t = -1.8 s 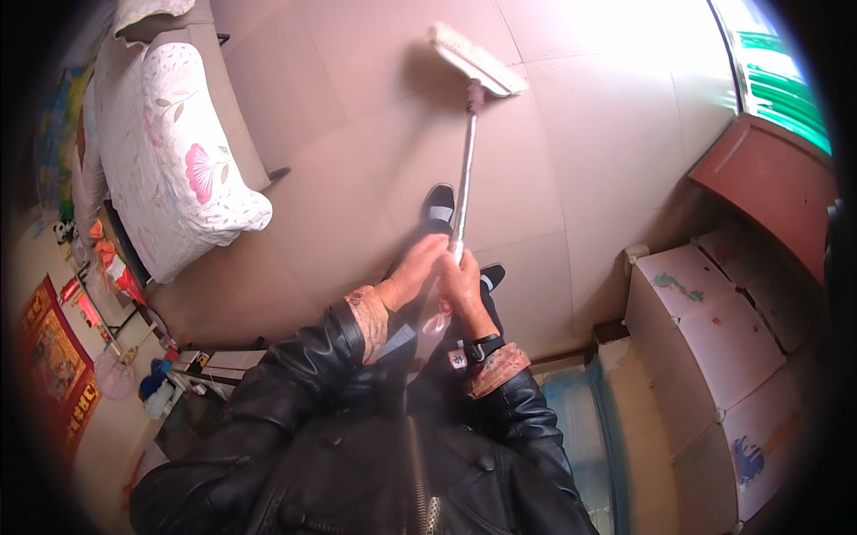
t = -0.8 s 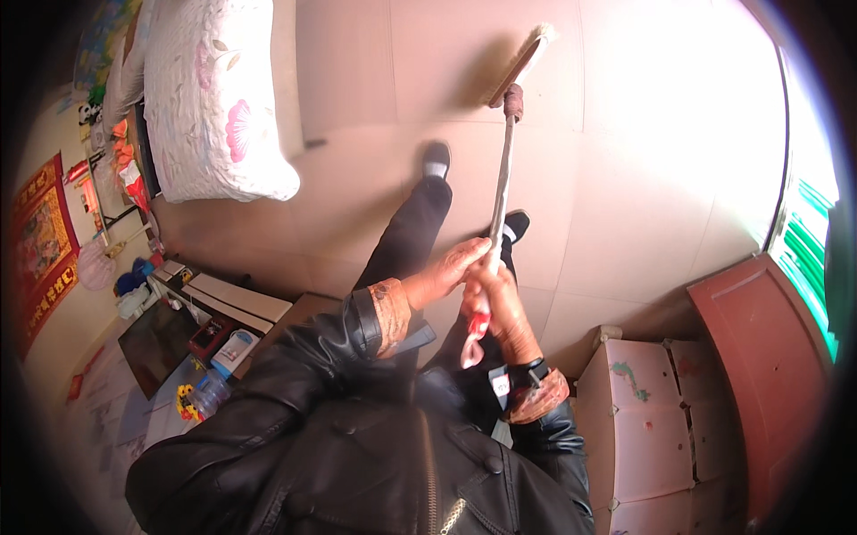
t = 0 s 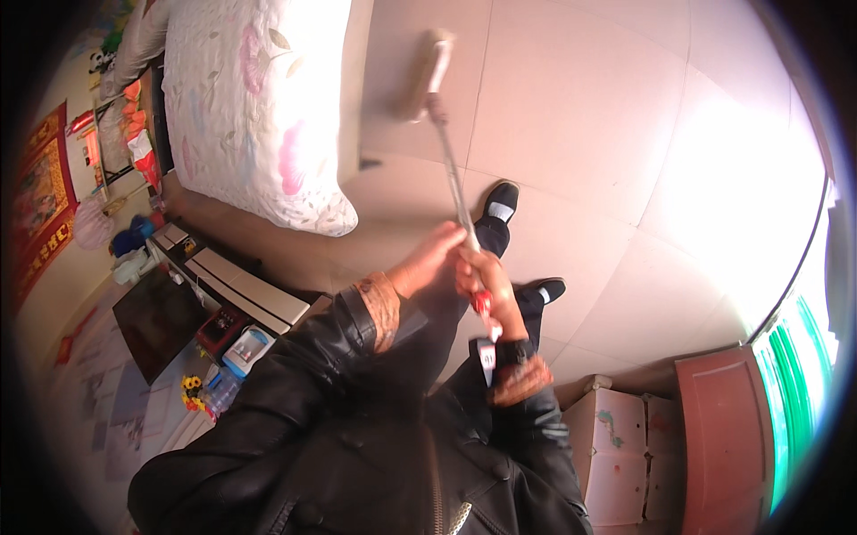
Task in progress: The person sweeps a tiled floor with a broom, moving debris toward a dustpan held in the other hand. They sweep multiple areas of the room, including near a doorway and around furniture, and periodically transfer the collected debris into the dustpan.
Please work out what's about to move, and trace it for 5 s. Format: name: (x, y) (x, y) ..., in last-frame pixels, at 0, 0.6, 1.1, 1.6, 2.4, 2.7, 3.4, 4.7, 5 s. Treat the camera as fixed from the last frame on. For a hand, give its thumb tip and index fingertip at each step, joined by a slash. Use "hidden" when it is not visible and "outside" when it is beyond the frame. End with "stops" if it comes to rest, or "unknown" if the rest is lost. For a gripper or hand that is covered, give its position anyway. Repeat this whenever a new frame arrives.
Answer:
white broom with metal handle: (449, 154) (415, 43) (627, 107) (640, 208) (668, 386) (651, 422) (663, 382) (618, 340) (687, 302)
left hand: (463, 235)/(472, 244) (406, 188)/(423, 197) (461, 206)/(474, 218) (573, 281)/(576, 292) (627, 375)/(616, 376) (623, 381)/(612, 381) (630, 395)/(620, 393) (580, 411)/(570, 402) (642, 372)/(639, 355)
right hand: (467, 249)/(468, 262) (442, 84)/(440, 92) (622, 215)/(607, 204) (586, 321)/(580, 324) (604, 444)/(602, 441) (619, 422)/(615, 426) (601, 422)/(600, 420) (562, 406)/(559, 408) (641, 342)/(634, 342)

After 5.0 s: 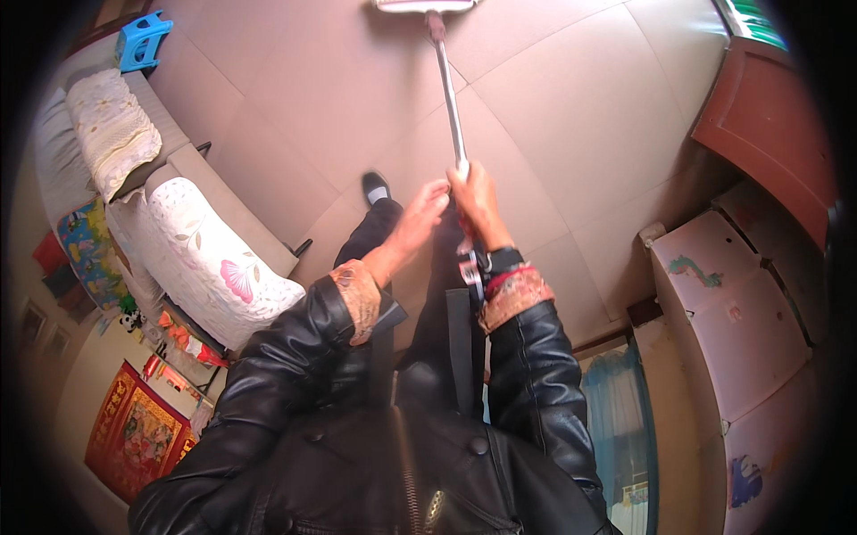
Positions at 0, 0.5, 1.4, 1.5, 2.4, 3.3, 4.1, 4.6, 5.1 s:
white broom with metal handle: (446, 80) (421, 134) (279, 13) outside outside hidden hidden hidden hidden
left hand: (443, 197)/(446, 184) (439, 240)/(450, 255) (288, 82)/(295, 93) (283, 37)/(295, 43) outside outside unknown
right hand: (453, 168)/(464, 174) (431, 246)/(446, 251) (289, 90)/(299, 106) (289, 42)/(302, 54) outside unknown

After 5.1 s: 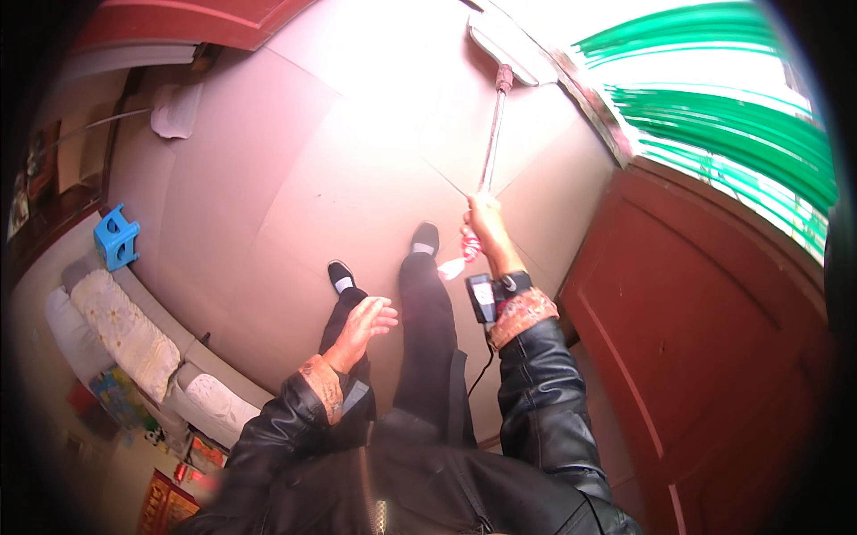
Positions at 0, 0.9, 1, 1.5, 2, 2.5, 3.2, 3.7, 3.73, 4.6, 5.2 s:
white broom with metal handle: (497, 123) (372, 96) (373, 100) (372, 71) (363, 47) (420, 136) (421, 160) (450, 117) (448, 122) (418, 204) (456, 247)
left hand: (378, 303)/(389, 305) (346, 318)/(358, 317) (345, 320)/(358, 318) (344, 330)/(355, 329) (343, 332)/(353, 330) (347, 323)/(359, 322) (319, 316)/(330, 317) (344, 320)/(354, 321) stops
right hand: (465, 193)/(467, 201) (407, 162)/(414, 173) (420, 172)/(430, 180) (402, 128)/(412, 139) (394, 83)/(410, 91) (436, 226)/(444, 235) (420, 239)/(422, 249) (456, 182)/(455, 196) (457, 192)/(455, 205) (425, 290)/(427, 301) (423, 294)/(416, 307)

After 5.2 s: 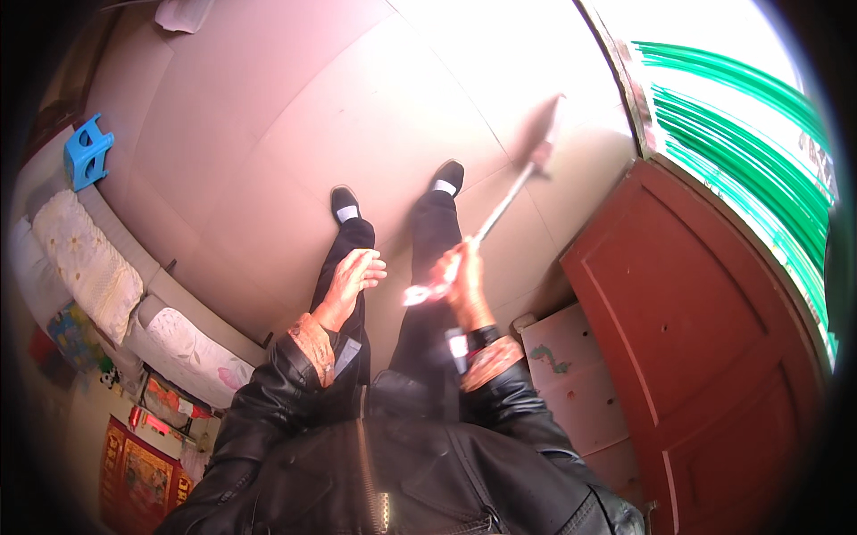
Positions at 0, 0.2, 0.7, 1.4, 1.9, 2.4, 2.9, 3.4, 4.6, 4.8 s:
white broom with metal handle: (516, 190) (421, 162) (466, 51) (480, 152) (348, 155) (445, 233) (304, 126) (323, 231) (306, 154) (287, 159)
left hand: (367, 253)/(377, 256) (348, 256)/(359, 258) (326, 266)/(338, 266) (322, 268)/(335, 268) (323, 270)/(336, 268) (346, 282)/(357, 281) (278, 264)/(292, 263) (281, 267)/(296, 266) (303, 260)/(316, 260) (322, 256)/(335, 255)
right hand: (467, 236)/(458, 249) (403, 261)/(397, 275) (449, 122)/(446, 143) (464, 238)/(458, 250) (342, 225)/(337, 240) (417, 266)/(409, 283) (314, 190)/(305, 207) (316, 260)/(310, 282) (385, 213)/(383, 228) (369, 241)/(368, 254)

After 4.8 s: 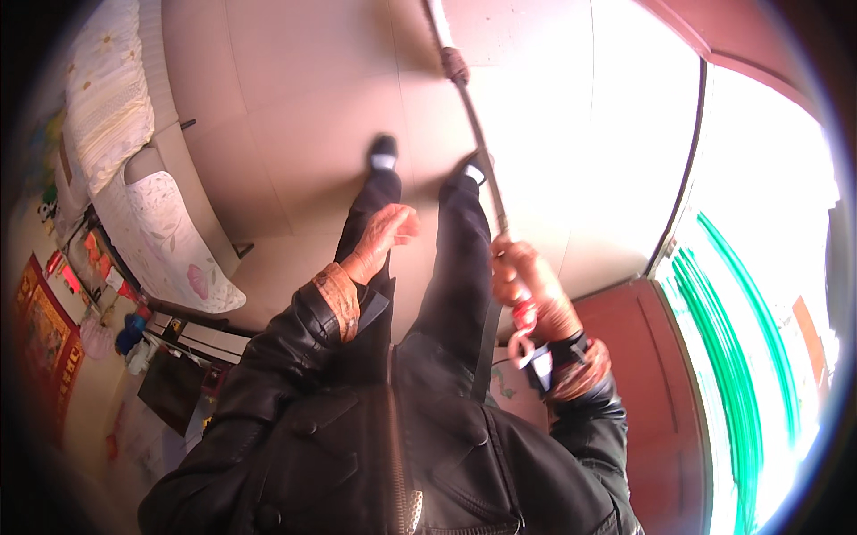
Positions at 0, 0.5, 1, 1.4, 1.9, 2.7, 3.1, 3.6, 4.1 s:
white broom with metal handle: (474, 123) (350, 25) (451, 62) (378, 64) (353, 24) (440, 89) (474, 20) (451, 25) (577, 34)
red wooden door leaf with handle and latch: (743, 40) (743, 40) (743, 40) (743, 40) (743, 40) hidden hidden (813, 224) (795, 217)
left hand: (402, 209)/(411, 214) (369, 184)/(378, 190) (368, 149)/(379, 157) (384, 128)/(398, 148) (357, 75)/(353, 91) (430, 139)/(430, 152) (480, 67)/(479, 80) (458, 67)/(448, 81) (579, 73)/(572, 82)
right hand: (509, 240)/(496, 247) (394, 62)/(396, 76) (452, 189)/(453, 200) (377, 154)/(375, 163) outside unknown

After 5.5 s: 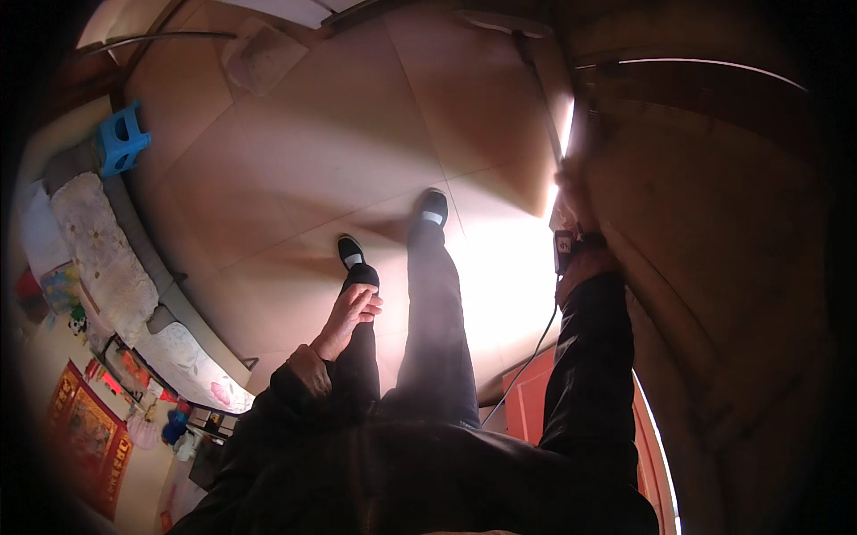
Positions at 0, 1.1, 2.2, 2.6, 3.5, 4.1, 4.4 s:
white broom with metal handle: (540, 91) (498, 153) (465, 71) (410, 116) (389, 70) (448, 112) (451, 71)
left hand: (366, 292)/(376, 293) (365, 282)/(372, 285) (343, 290)/(354, 291) (343, 298)/(356, 299) (333, 306)/(343, 306) (339, 301)/(350, 302) (337, 297)/(349, 298)
right hand: (555, 176)/(555, 186) (472, 244)/(464, 253) (422, 129)/(426, 143) (395, 203)/(401, 209) (398, 159)/(407, 158) (476, 214)/(484, 221) (426, 167)/(431, 172)

